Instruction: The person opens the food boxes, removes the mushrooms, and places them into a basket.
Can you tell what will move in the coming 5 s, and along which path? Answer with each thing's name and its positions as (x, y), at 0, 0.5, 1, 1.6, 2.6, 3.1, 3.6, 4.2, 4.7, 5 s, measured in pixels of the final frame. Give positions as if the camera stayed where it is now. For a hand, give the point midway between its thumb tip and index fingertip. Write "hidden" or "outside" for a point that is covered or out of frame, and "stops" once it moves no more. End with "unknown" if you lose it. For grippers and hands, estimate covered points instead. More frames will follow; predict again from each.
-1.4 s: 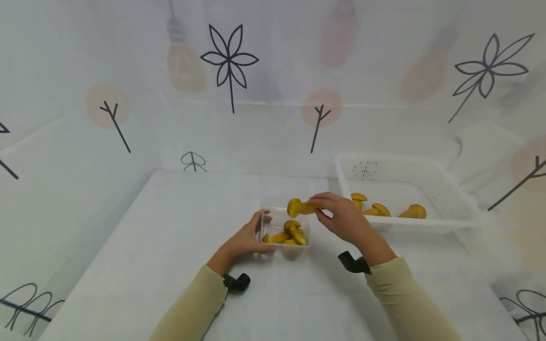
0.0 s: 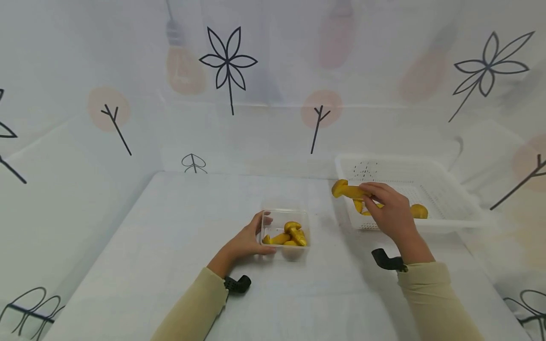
yellow mushroom: (348, 190) (365, 190) (380, 189) (392, 192) (400, 206) (404, 214) stops
right hand: (371, 193) (388, 191) (402, 193) (415, 196) (422, 201) (422, 201) (412, 199) (384, 198) (360, 201) (346, 203)

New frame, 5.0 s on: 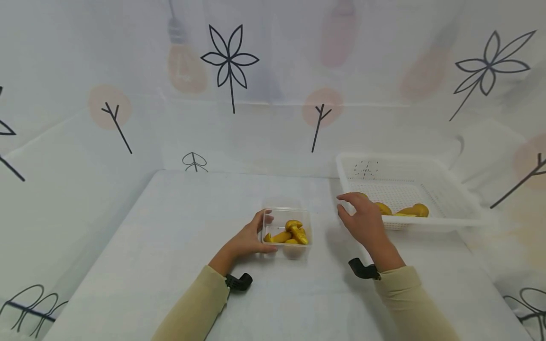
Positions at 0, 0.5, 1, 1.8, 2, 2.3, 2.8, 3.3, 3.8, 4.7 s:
right hand: (347, 202) (326, 210) (311, 220) (301, 231) (300, 233) (300, 237) (303, 241) (304, 237) (305, 231) (298, 228)

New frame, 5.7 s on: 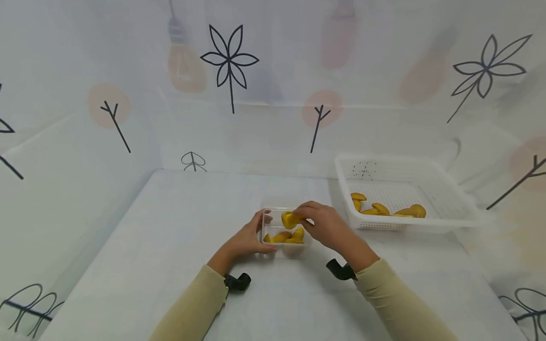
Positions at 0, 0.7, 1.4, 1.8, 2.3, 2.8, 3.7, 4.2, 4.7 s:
yellow mushroom: (293, 220) (301, 214) (317, 202) (329, 196) (343, 191) (357, 187) (382, 187) (393, 189) (399, 193)
right hand: (304, 221) (316, 213) (333, 202) (346, 197) (362, 193) (378, 188) (401, 188) (411, 190) (418, 192)

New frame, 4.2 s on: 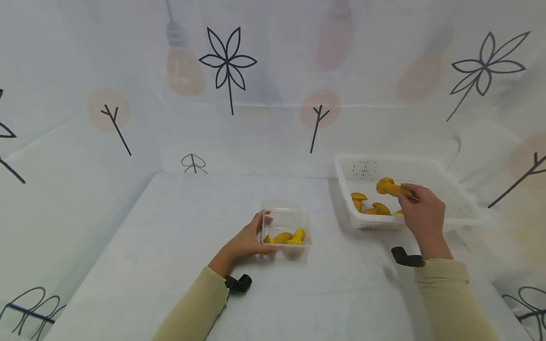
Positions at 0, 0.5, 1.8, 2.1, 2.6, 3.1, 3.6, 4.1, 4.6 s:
yellow mushroom: (392, 189) (399, 192) (400, 202) (391, 194) stops
right hand: (411, 190) (418, 191) (418, 196) (414, 195) (401, 196) (381, 196) (360, 198) (341, 202) (323, 205)

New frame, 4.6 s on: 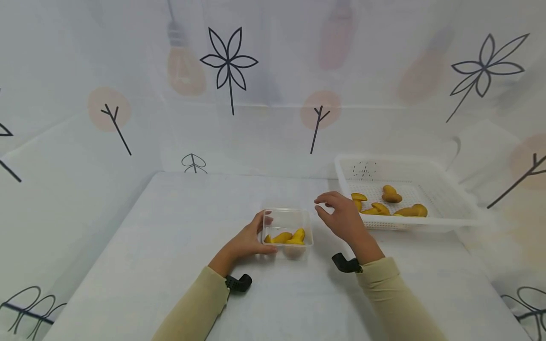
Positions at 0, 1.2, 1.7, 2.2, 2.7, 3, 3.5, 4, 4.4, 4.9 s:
yellow mushroom: (279, 238) (279, 238) (279, 238) (279, 238) (279, 238) (273, 239) (273, 236) (276, 232) (280, 227) (288, 220)
right hand: (323, 205) (294, 223) (288, 228) (283, 235) (281, 241) (281, 243) (280, 241) (284, 235) (289, 229) (295, 224)

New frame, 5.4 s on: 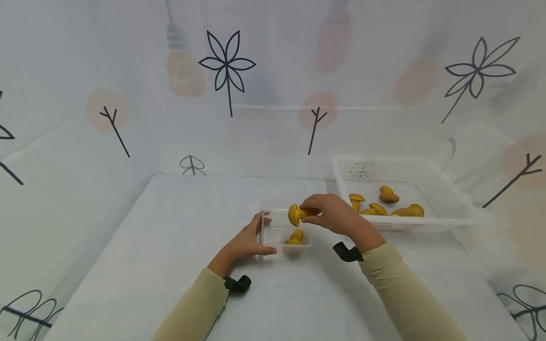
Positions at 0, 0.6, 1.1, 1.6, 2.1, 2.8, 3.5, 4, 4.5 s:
yellow mushroom: (300, 214) (325, 203) (342, 194) (356, 191) (368, 192) (374, 193) (377, 193) (368, 205) (368, 205)
right hand: (308, 217) (334, 205) (352, 197) (366, 194) (376, 194) (386, 195) (389, 195) (388, 196) (377, 195)

